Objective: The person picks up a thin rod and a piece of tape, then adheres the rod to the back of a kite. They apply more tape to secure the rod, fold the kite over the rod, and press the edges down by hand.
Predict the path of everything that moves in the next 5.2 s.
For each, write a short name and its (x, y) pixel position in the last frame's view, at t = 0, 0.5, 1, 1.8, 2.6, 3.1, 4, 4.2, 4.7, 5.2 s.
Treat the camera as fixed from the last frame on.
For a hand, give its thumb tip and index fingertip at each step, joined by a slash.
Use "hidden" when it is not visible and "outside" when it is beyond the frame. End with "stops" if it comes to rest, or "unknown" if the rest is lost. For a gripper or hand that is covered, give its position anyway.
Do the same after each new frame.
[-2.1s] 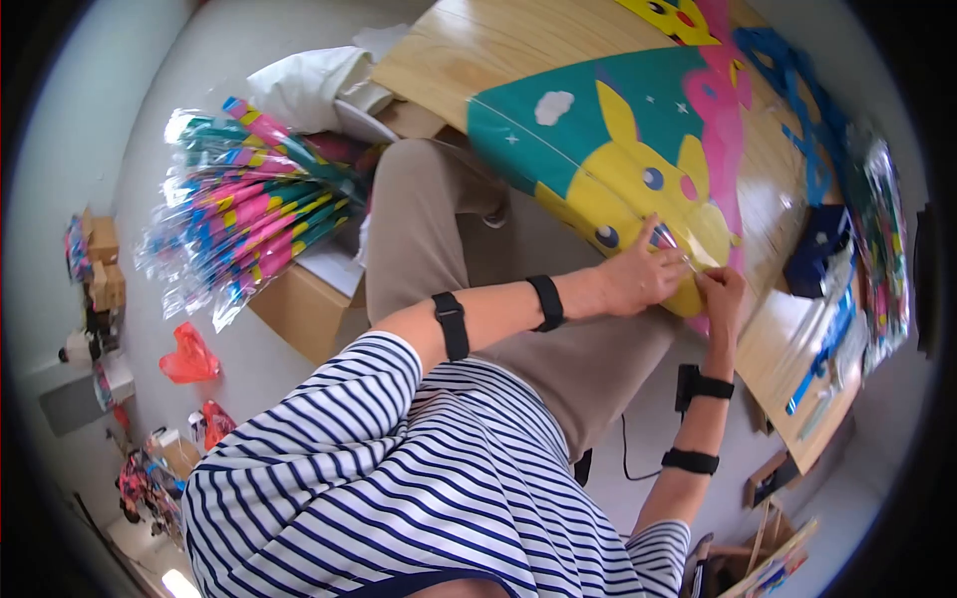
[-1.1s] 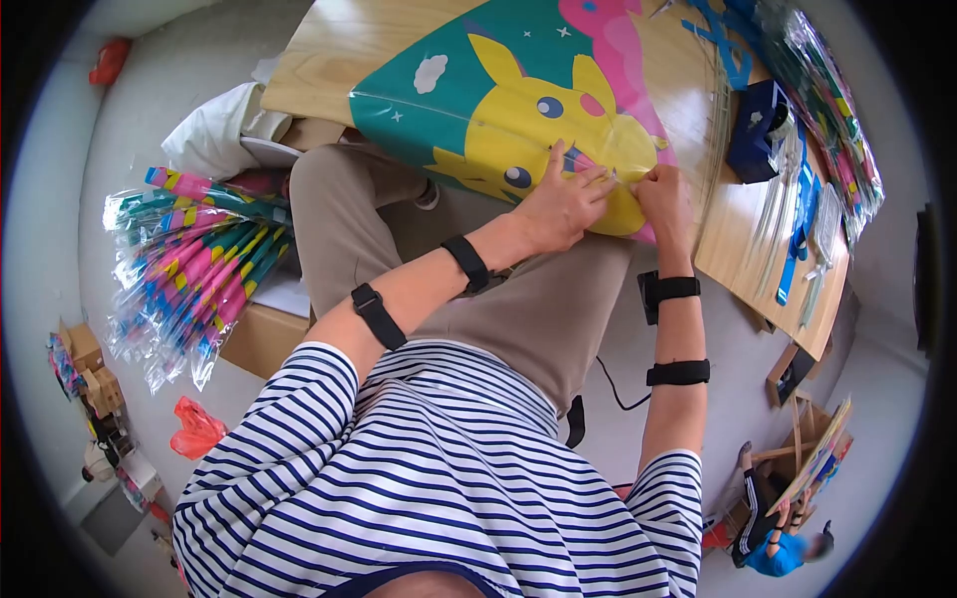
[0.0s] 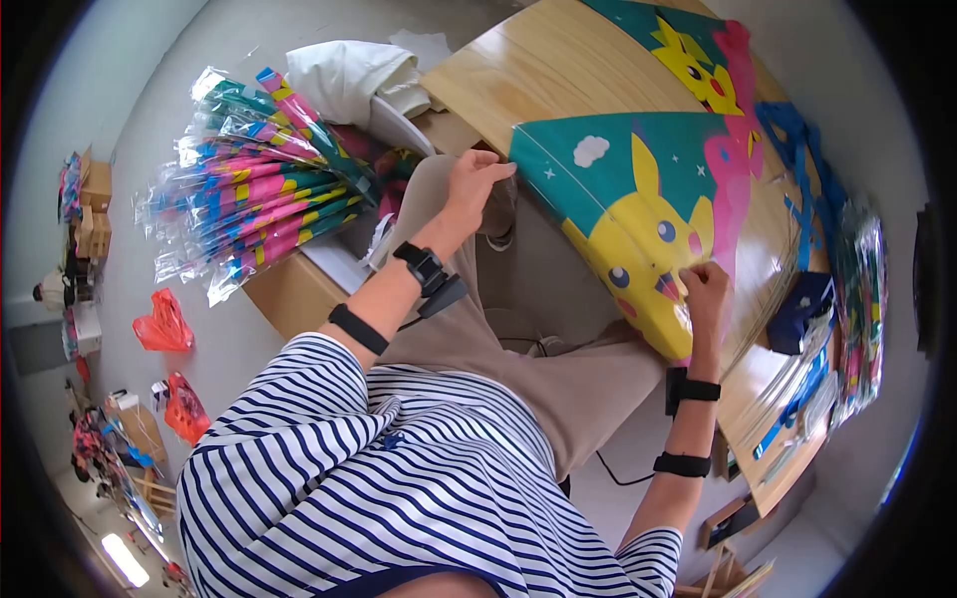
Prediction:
teal and pink Pikachu kite: (643, 221) (612, 185) (603, 175) (607, 184) (596, 179) (595, 182) (592, 183) stops
thin pale rod: (601, 209) (578, 185) (574, 176) (585, 182) (577, 177) (575, 180) stops
left hand: (514, 164)/(503, 165) (518, 147)/(511, 155) (519, 140)/(510, 146) (537, 137)/(536, 135) (516, 121)/(509, 113) (516, 123)/(514, 126) stops
right hand: (682, 273)/(687, 275) (541, 128)/(540, 116) (537, 114)/(533, 110) (538, 109)/(536, 114) (531, 124)/(532, 120) (532, 126)/(531, 120) (528, 122)/(523, 115) (525, 119)/(523, 117) (524, 120)/(530, 120) (524, 118)/(532, 122)

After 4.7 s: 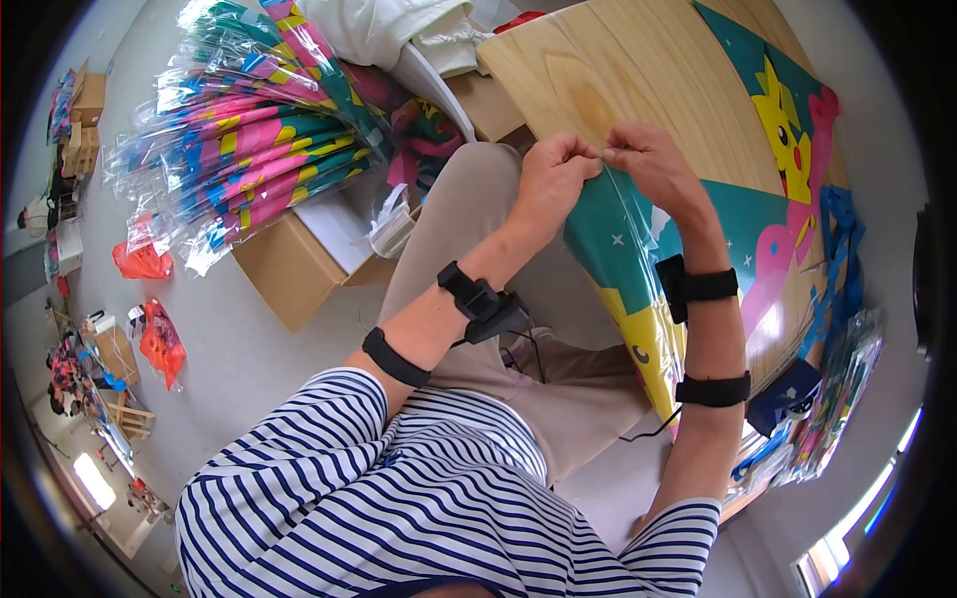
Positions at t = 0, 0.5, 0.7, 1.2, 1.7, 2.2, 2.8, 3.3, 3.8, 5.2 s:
teal and pink Pikachu kite: (658, 269) (655, 269) (663, 265) (693, 318) (716, 387) (725, 388) (757, 537) (664, 366) (615, 276) (661, 309)
left hand: (598, 160)/(597, 162) (595, 155)/(594, 164) (591, 209)/(588, 206) (605, 243)/(612, 236) (702, 360)/(708, 342) (663, 399)/(677, 371) (794, 371)/(849, 344) (730, 238)/(754, 198) (639, 163)/(653, 137) (645, 363)/(712, 351)
right hand: (609, 155)/(615, 155) (609, 152)/(616, 158) (616, 140)/(620, 147) (618, 278)/(653, 273) (659, 377)/(708, 397) (717, 442)/(732, 438) unknown

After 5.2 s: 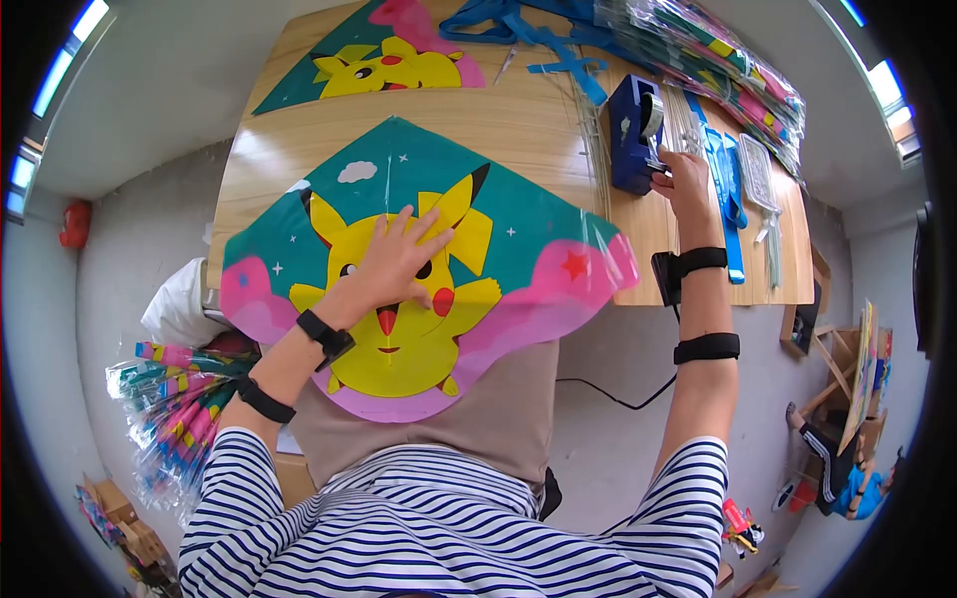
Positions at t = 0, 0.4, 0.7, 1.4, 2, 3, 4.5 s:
piece of clear tape: hidden hidden hidden hidden hidden (656, 184) (397, 124)
right hand: (661, 145)/(661, 155) (651, 150)/(674, 160) (631, 167)/(678, 161) (672, 152)/(670, 157) (673, 178)/(672, 172) (652, 195)/(654, 200) (412, 134)/(414, 133)

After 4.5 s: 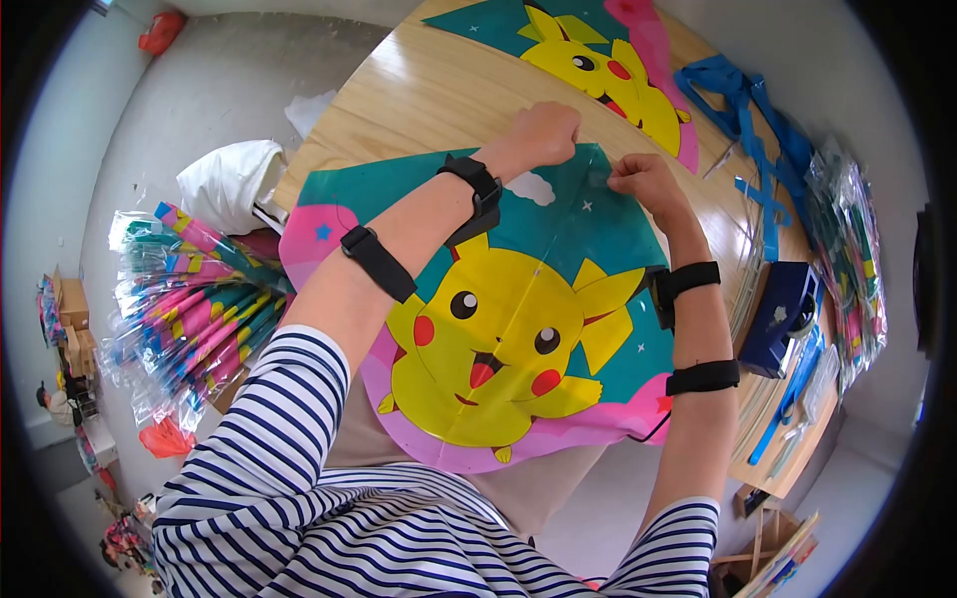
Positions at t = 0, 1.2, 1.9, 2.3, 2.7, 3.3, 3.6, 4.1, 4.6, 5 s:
teal and pink Pikachu kite: (511, 306) (514, 383) (521, 378) (524, 378) (522, 380) (527, 379) (532, 376) (526, 370) (527, 381) (524, 378)
piece of clear tape: (601, 158) (708, 223) (709, 223) (712, 224) (710, 226) (714, 232) (713, 241) hidden hidden hidden
left hand: (565, 146)/(566, 139) (662, 233)/(683, 216) (680, 252)/(694, 226) (689, 250)/(693, 231) (686, 255)/(693, 234) (695, 253)/(695, 239) (692, 266)/(694, 258) (687, 259)/(683, 251) (694, 276)/(690, 264) (701, 272)/(700, 256)
right hand: (611, 182)/(613, 182) (739, 238)/(751, 239) (739, 223)/(734, 226) (739, 218)/(734, 225) (741, 218)/(733, 221) (741, 221)/(734, 217) (733, 230)/(740, 225) (774, 206)/(773, 190) (722, 268)/(727, 250) (715, 269)/(722, 259)

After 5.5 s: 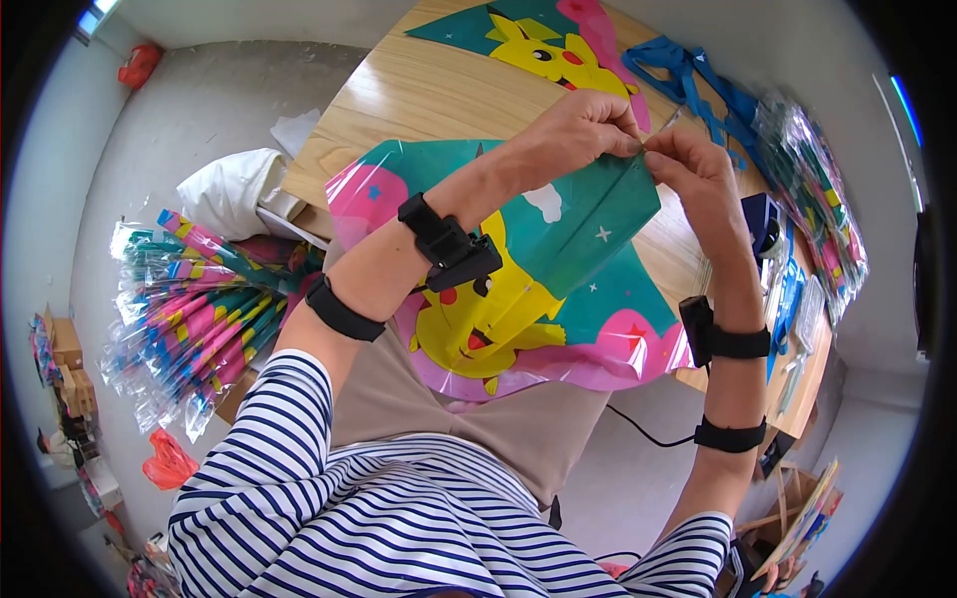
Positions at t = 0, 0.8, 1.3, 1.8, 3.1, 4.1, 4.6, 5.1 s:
teal and pink Pikachu kite: (526, 278) (582, 258) (661, 344) (699, 320) (503, 219) (496, 174) (488, 181) (488, 190)
left hand: (641, 146)/(637, 150) (586, 243)/(586, 184) (566, 325)/(589, 257) (582, 246)/(603, 238) (382, 239)/(388, 233) (362, 162)/(372, 158) (372, 236)/(371, 225) (381, 262)/(375, 249)
right hand: (651, 154)/(646, 152) (749, 176)/(736, 175) unknown

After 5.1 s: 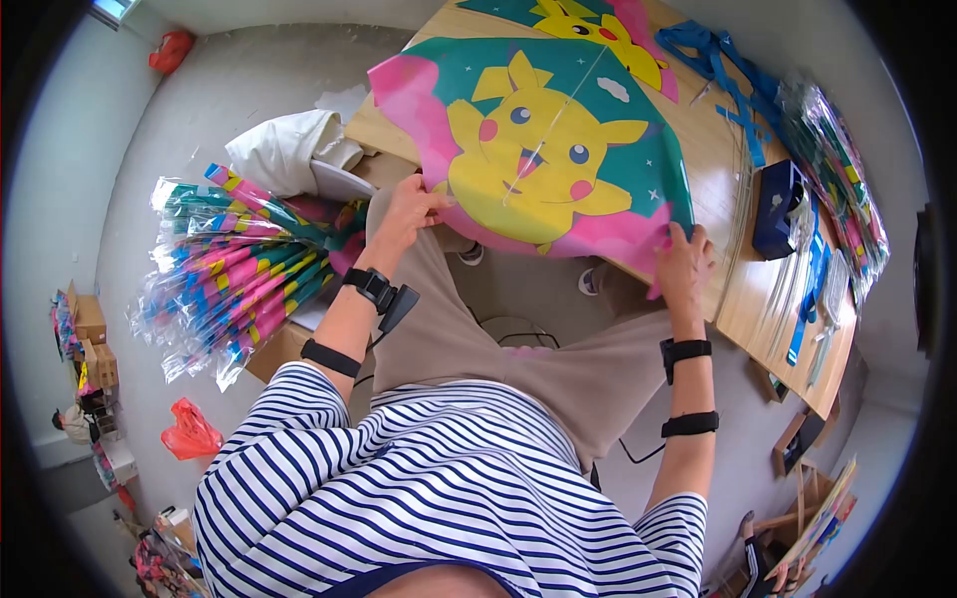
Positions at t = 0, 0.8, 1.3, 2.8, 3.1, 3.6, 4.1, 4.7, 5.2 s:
teal and pink Pikachu kite: (547, 138) (512, 151) (515, 161) stops
thin pale rod: (550, 129) (531, 136) (537, 144) (527, 110) stops
left hand: (449, 195)/(443, 185) (403, 219)/(397, 205) (488, 171)/(489, 132) (557, 70)/(562, 72) (546, 83)/(554, 84) (528, 120)/(533, 117) (563, 83)/(575, 76) (550, 108)/(563, 99) (514, 157)/(531, 143)
right hand: (661, 252)/(676, 225) (631, 245)/(655, 217) (630, 245)/(657, 215) (592, 73)/(577, 46) (593, 78)/(579, 52) stops

